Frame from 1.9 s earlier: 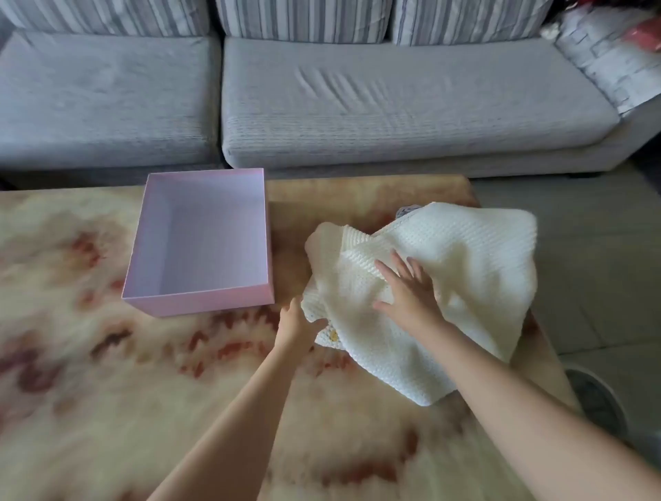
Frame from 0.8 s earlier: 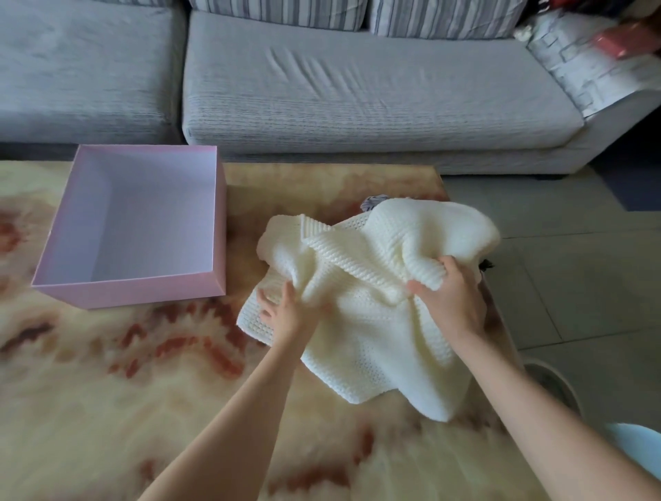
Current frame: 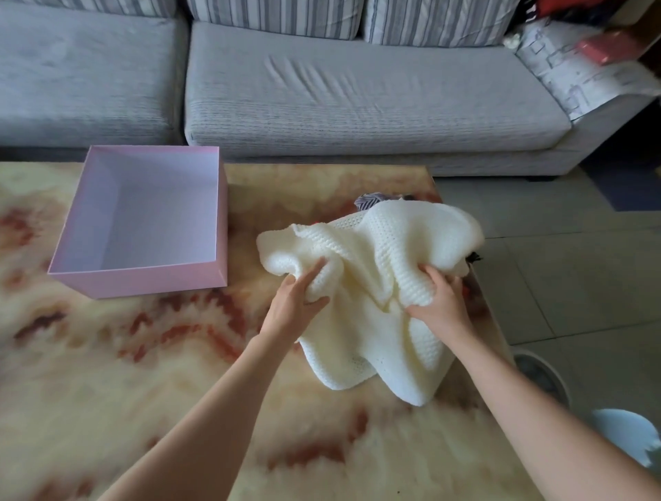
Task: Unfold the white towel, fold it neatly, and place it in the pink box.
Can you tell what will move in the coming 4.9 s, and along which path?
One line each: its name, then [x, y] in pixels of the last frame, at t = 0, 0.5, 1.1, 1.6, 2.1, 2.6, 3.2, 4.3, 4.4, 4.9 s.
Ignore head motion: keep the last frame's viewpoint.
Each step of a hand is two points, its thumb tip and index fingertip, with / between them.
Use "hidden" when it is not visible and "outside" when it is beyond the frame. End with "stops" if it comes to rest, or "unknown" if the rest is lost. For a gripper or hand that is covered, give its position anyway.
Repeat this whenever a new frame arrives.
white knitted towel: [372, 289] [328, 337] [67, 481] [57, 494] [15, 500] outside outside outside outside outside
left hand: [329, 297]/[324, 254] [268, 322]/[270, 284] outside outside outside outside outside outside outside outside
right hand: [405, 307]/[420, 264] [368, 333]/[383, 286] [152, 456]/[208, 391] [3, 436]/[44, 379] outside outside outside outside outside outside

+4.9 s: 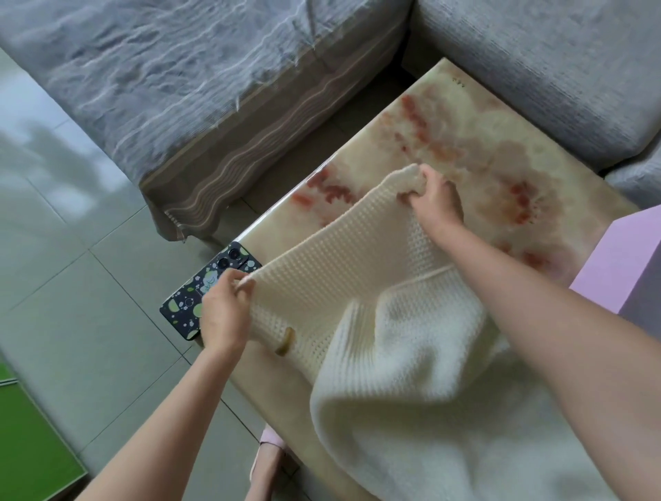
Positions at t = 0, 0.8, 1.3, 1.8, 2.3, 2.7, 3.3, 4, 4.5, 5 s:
white knitted towel: [423, 362] [391, 339] [402, 352] [410, 358] [472, 387] [538, 443] outside outside outside outside
left hand: [247, 276]/[249, 276] [226, 271]/[220, 267] [329, 328]/[317, 327] [339, 334]/[334, 327] [520, 433]/[509, 385] outside outside outside outside outside
right hand: [400, 193]/[406, 184] [400, 172]/[388, 165] [421, 255]/[439, 239] [451, 272]/[461, 272] [618, 374]/[613, 355] outside outside outside outside outside

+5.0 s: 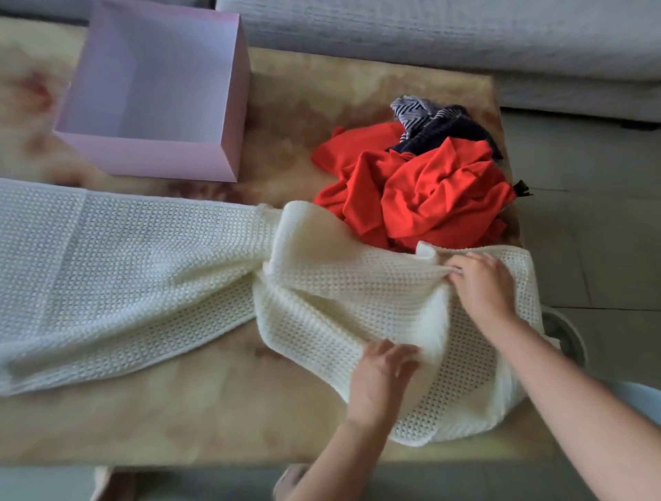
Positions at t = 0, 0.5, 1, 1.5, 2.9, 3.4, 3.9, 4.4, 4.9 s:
white knitted towel: [268, 289] [263, 279] [244, 280] [217, 305] [115, 303] [81, 297] [39, 315] outside outside
left hand: [419, 363]/[420, 353] [313, 334]/[313, 313] [249, 333]/[255, 308] [183, 424]/[196, 427] outside/[27, 390] [19, 351]/[2, 308] outside outside outside
right hand: [454, 278]/[449, 274] [374, 291]/[362, 284] [301, 366]/[305, 340] [321, 421]/[322, 421] [109, 357]/[139, 333] [107, 308]/[114, 244] [38, 287]/[30, 221] outside outside

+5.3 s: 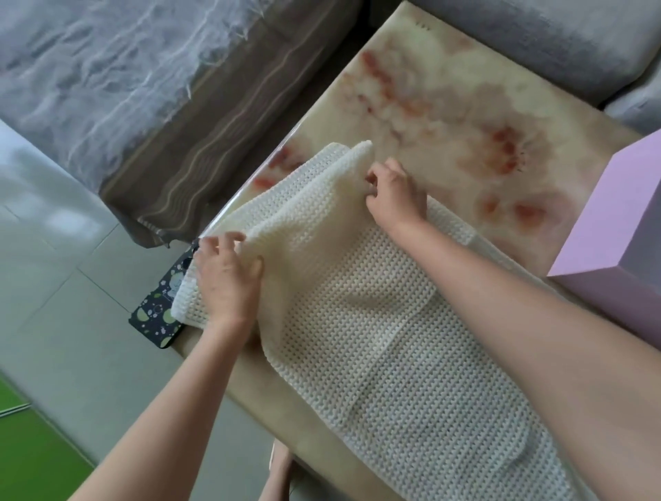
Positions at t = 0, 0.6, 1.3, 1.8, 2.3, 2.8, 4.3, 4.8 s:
white knitted towel: [382, 341] [378, 323] [343, 300] [387, 317] [419, 337] [437, 346] [516, 425] [530, 432]
left hand: [253, 250]/[241, 239] [225, 266]/[203, 249] [184, 249]/[160, 226] [295, 331]/[286, 284] [257, 348]/[240, 332] [289, 348]/[281, 350] [442, 446]/[423, 391] [615, 488]/[625, 438]
right hand: [376, 191]/[371, 181] [332, 173]/[355, 152] [290, 158]/[293, 132] [323, 260]/[325, 215] [292, 392]/[314, 354] [320, 390]/[320, 388] outside/[612, 494] outside

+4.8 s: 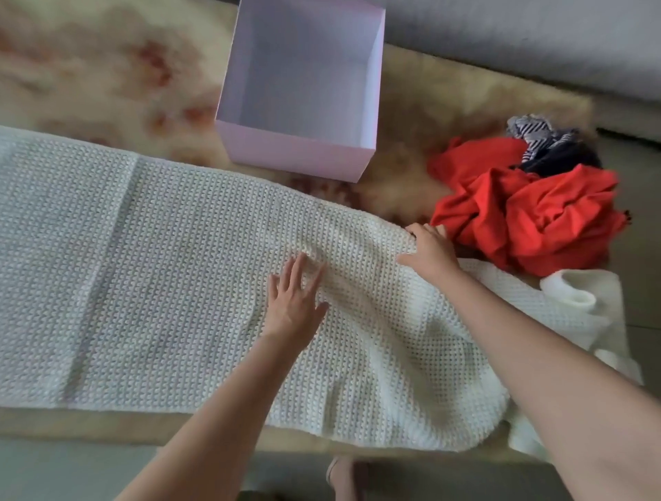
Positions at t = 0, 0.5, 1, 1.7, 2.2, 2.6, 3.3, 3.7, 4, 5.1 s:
white knitted towel: [268, 294] [289, 299] [310, 308] [357, 318] [372, 320] [430, 328] [491, 348] [498, 345] [492, 343] [501, 338]
left hand: [328, 297]/[323, 256] [355, 278]/[343, 232] [377, 265]/[378, 218] [426, 331]/[435, 273] [450, 316]/[462, 292] [569, 305]/[572, 270] [593, 289]/[621, 270] [589, 297]/[589, 260] [579, 302]/[571, 270] [570, 247]/[574, 228]
right hand: [397, 256]/[407, 233] [394, 229]/[414, 209] [437, 218]/[436, 212] [451, 374]/[475, 333] [468, 393]/[477, 358] [594, 412]/[594, 417] [625, 400]/outside [631, 432]/[624, 456] [564, 422]/[584, 450] [548, 435]/[631, 452]

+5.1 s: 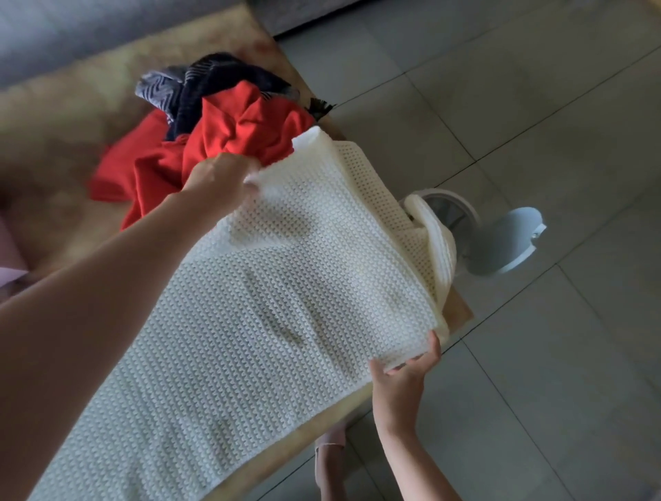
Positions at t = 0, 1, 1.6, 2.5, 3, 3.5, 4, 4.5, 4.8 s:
white knitted towel: [248, 320] [233, 317] [272, 300] [254, 298] [239, 307] [240, 309] [273, 289] [270, 310] [247, 325]
left hand: [258, 184]/[256, 160] [243, 185]/[276, 140] [358, 162]/[375, 151] [375, 227]/[373, 214] [380, 293]/[375, 279] [380, 261]/[382, 202] [373, 243]/[400, 212] [358, 238]/[351, 204] [342, 237]/[341, 195]
right hand: [370, 358]/[428, 326] [383, 338]/[401, 326] [439, 245]/[470, 245] [419, 297]/[405, 280] [389, 314]/[379, 331] [382, 318]/[391, 308] [376, 332]/[380, 324] [403, 336]/[403, 339] [377, 338]/[386, 344]

